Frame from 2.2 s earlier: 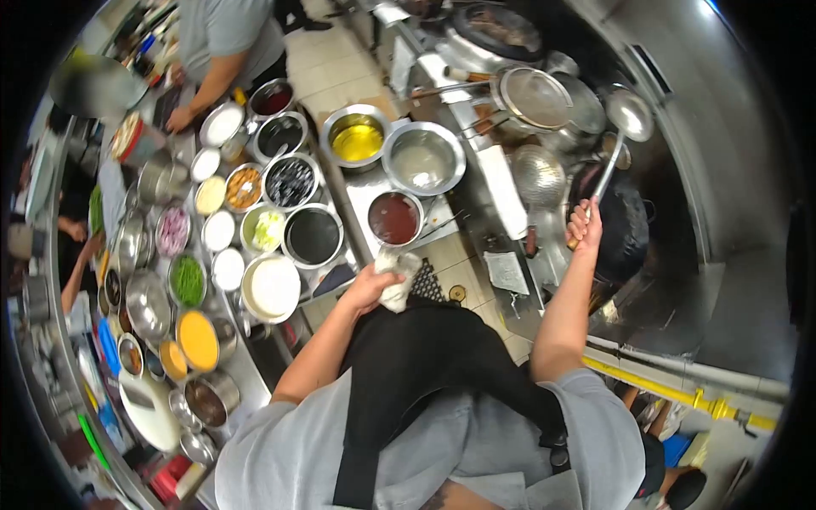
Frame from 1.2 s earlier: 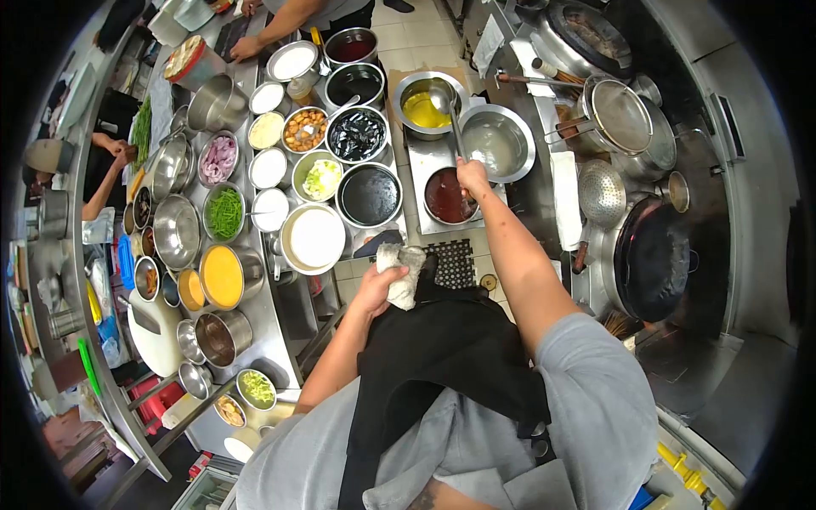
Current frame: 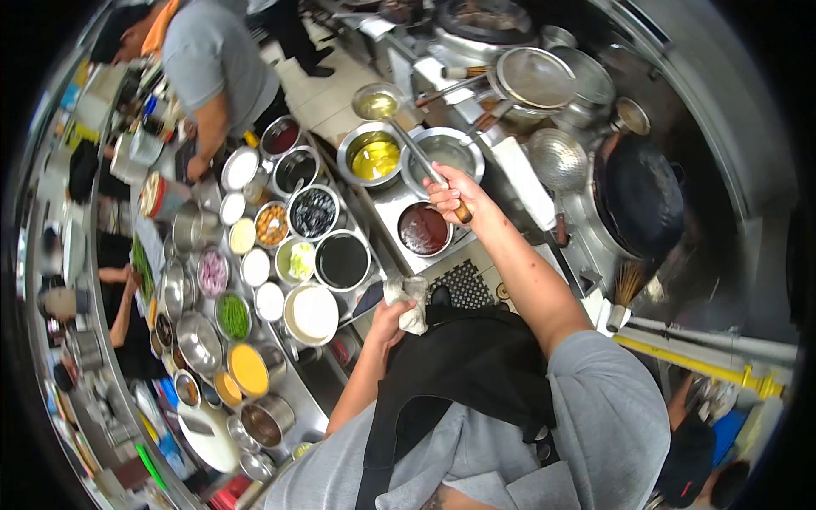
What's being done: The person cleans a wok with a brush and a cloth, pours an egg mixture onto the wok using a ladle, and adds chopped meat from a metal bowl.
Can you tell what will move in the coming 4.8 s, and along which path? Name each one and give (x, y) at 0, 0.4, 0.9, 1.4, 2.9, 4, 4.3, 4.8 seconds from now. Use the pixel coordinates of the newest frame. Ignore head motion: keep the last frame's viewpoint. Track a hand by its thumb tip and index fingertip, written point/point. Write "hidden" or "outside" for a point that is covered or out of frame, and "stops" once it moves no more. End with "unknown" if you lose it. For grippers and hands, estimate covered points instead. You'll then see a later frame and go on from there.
long metal ladle with wooden grip: (400, 133) (626, 152) (658, 244) (692, 254) (608, 254) (676, 270) (681, 256) (657, 248)
white cloth: (408, 302) (469, 289) (538, 305) (533, 328) (398, 394) (413, 375) (413, 355) (438, 344)
left hand: (412, 305)/(414, 291) (473, 286)/(477, 278) (543, 303)/(542, 297) (538, 326)/(534, 317) (400, 389)/(398, 383) (421, 382)/(417, 380) (422, 359)/(419, 358) (447, 349)/(442, 349)
right hand: (435, 165)/(430, 182) (631, 228)/(617, 242) (654, 264)/(648, 275) (674, 292)/(670, 302) (605, 280)/(601, 299) (655, 308)/(645, 312) (662, 288)/(654, 295) (644, 278)/(636, 287)

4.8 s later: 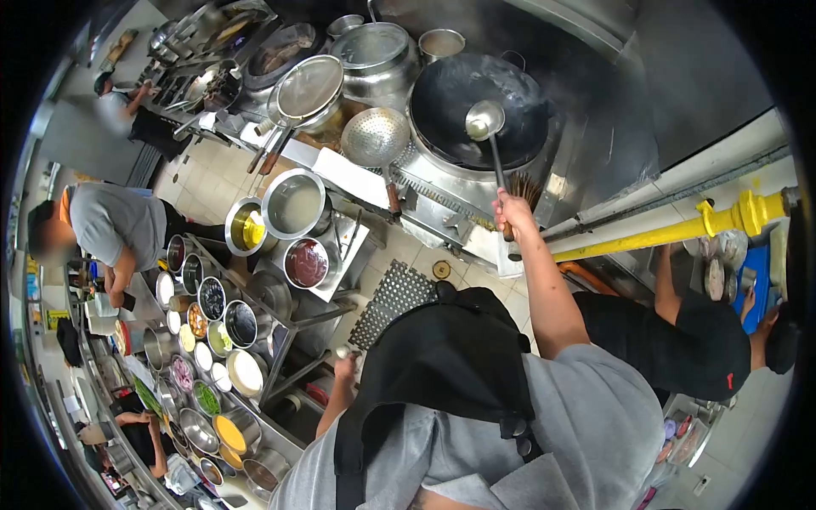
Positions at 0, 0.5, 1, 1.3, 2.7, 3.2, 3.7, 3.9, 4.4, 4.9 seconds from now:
long metal ladle with wooden grip: (493, 149) (432, 133) (325, 62) (368, 77) (478, 151) (385, 128) (318, 70) (319, 94) (370, 98) (500, 122)
white cloth: (347, 354) (359, 370) (369, 387) hidden (339, 358) (338, 356) (332, 388) (314, 424) (292, 453) (294, 455)
left hand: (356, 356)/(355, 357) (360, 363)/(363, 364) (376, 380)/(377, 380) (374, 385)/(372, 384) (353, 361)/(349, 358) (343, 352)/(348, 353) (331, 382)/(331, 382) (310, 420)/(308, 421) (293, 449)/(300, 455) (371, 379)/(374, 384)
right hand: (500, 188)/(496, 203) (467, 167)/(456, 185) (352, 112)/(370, 120) (394, 149)/(402, 162) (486, 194)/(486, 209) (421, 155)/(415, 174) (353, 113)/(352, 114) (344, 124)/(351, 129) (411, 141)/(401, 143) (513, 174)/(512, 184)

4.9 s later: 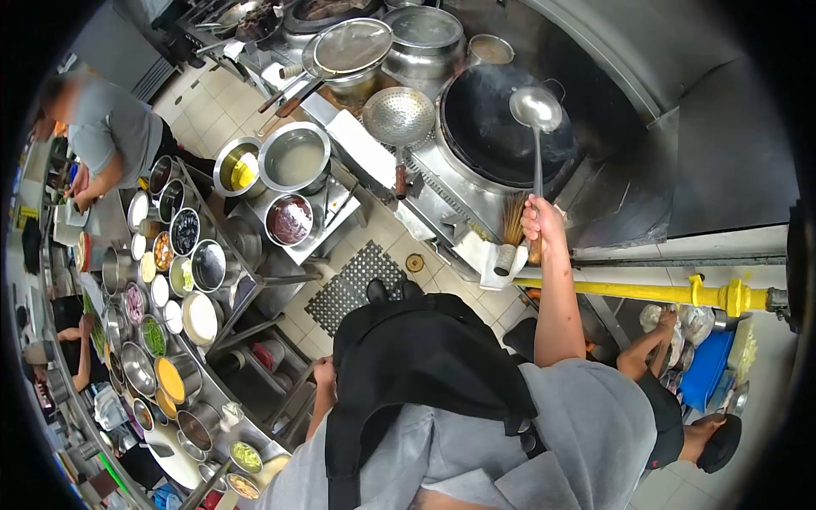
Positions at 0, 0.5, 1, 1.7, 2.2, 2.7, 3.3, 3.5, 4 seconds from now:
long metal ladle with wooden grip: (537, 144) (514, 149) (478, 126) outside (379, 8) (149, 269) (153, 394) (153, 400) (151, 407)
small metal pot of egg mixture: (166, 403) (166, 403) (166, 403) (166, 403) (166, 403) (166, 403) (164, 404) (161, 406) (148, 411)
left hand: (327, 355)/(329, 360) (305, 336)/(308, 341) (298, 359)/(303, 359) (288, 367)/(295, 367) (214, 407)/(225, 406) (169, 417)/(172, 419) (165, 416)/(168, 419) (162, 419)/(166, 422) (150, 425)/(153, 427)
right hand: (532, 195)/(528, 203) (515, 196)/(509, 203) (459, 183)/(462, 189) (435, 24)/(439, 31) (381, 39)/(378, 52) (196, 288)/(200, 294) (166, 387)/(173, 388) (164, 392)/(171, 393) (159, 398)/(168, 398)

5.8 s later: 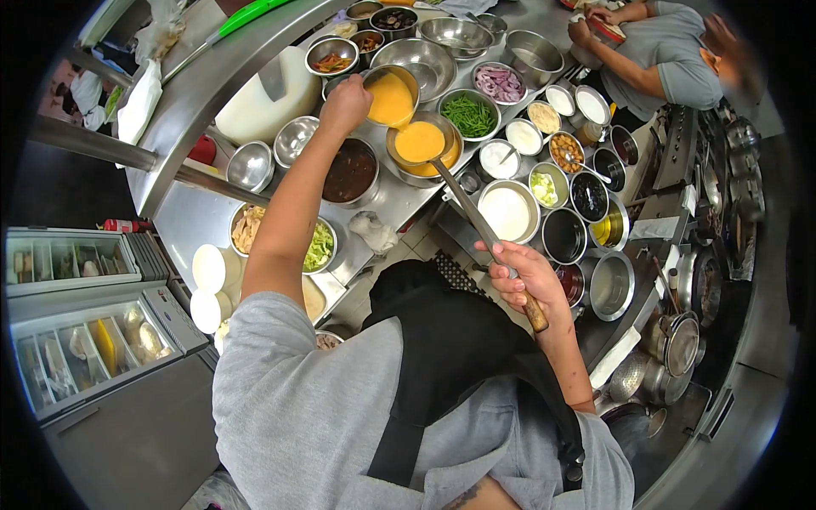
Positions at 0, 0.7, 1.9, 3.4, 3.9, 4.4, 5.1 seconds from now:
long metal ladle with wooden grip: hidden (455, 188) (459, 192) (438, 202) (510, 305) (594, 420) (606, 477)
small metal pot of egg mixture: (389, 97) (386, 96) (384, 98) (370, 117) stops
metal bowl for chopped meat: (255, 297) (255, 297) (255, 297) (255, 297) (261, 296) (334, 324) (600, 360)
left hand: (362, 89)/(356, 89) (360, 92)/(352, 93) (359, 96)/(351, 99) (340, 193)/(342, 192) (268, 314)/(276, 312) (341, 353)/(343, 349) (595, 361)/(596, 361)

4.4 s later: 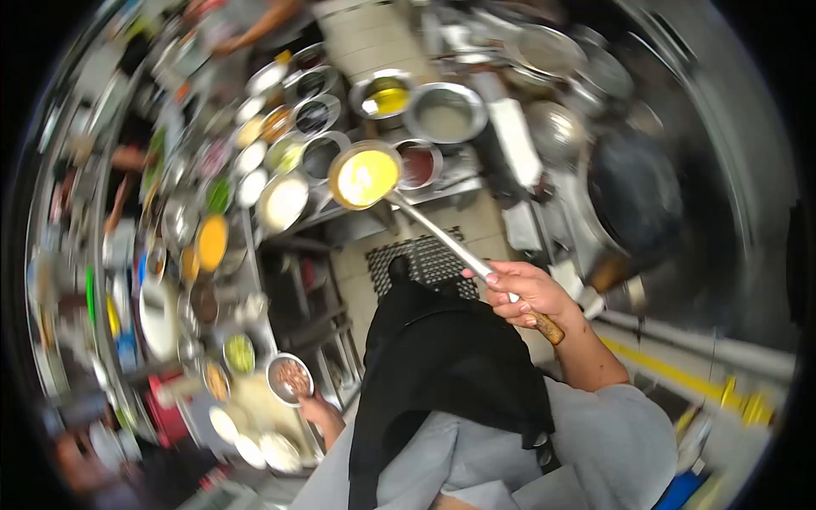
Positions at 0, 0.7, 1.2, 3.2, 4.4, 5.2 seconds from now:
long metal ladle with wooden grip: (414, 214) (648, 211) (631, 206) (630, 200) (629, 221) (630, 186)
metal bowl for chopped meat: (289, 379) (473, 159) (523, 141) (525, 179) (525, 182) (544, 158)
left hand: (297, 390)/(303, 387) (440, 171)/(444, 169) (489, 145)/(493, 146) (505, 192)/(504, 188) (502, 192)/(500, 186) (509, 160)/(512, 164)
right hand: (494, 280)/(470, 275) (628, 243)/(625, 246) (614, 226)/(612, 235) (627, 230)/(622, 234) (616, 228)/(615, 230) (617, 211)/(623, 217)

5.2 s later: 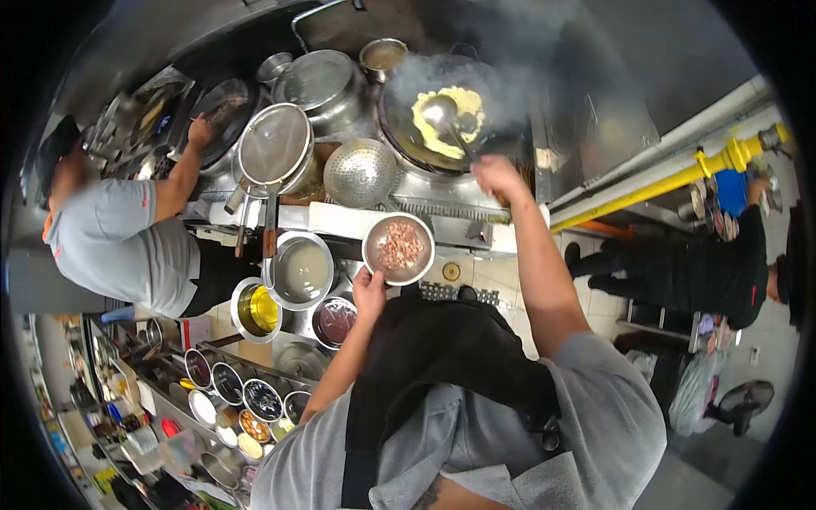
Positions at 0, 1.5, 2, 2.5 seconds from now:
long metal ladle with wooden grip: (456, 136) (488, 136) (478, 105) (501, 112)
metal bowl for chopped meat: (398, 249) (396, 150) (437, 82) (409, 99)
left hand: (381, 272)/(386, 269) (382, 163)/(382, 164) (436, 96)/(431, 96) (405, 116)/(398, 116)
right hand: (476, 169)/(483, 162) (492, 180)/(498, 173) (504, 145)/(506, 132) (522, 163)/(524, 152)

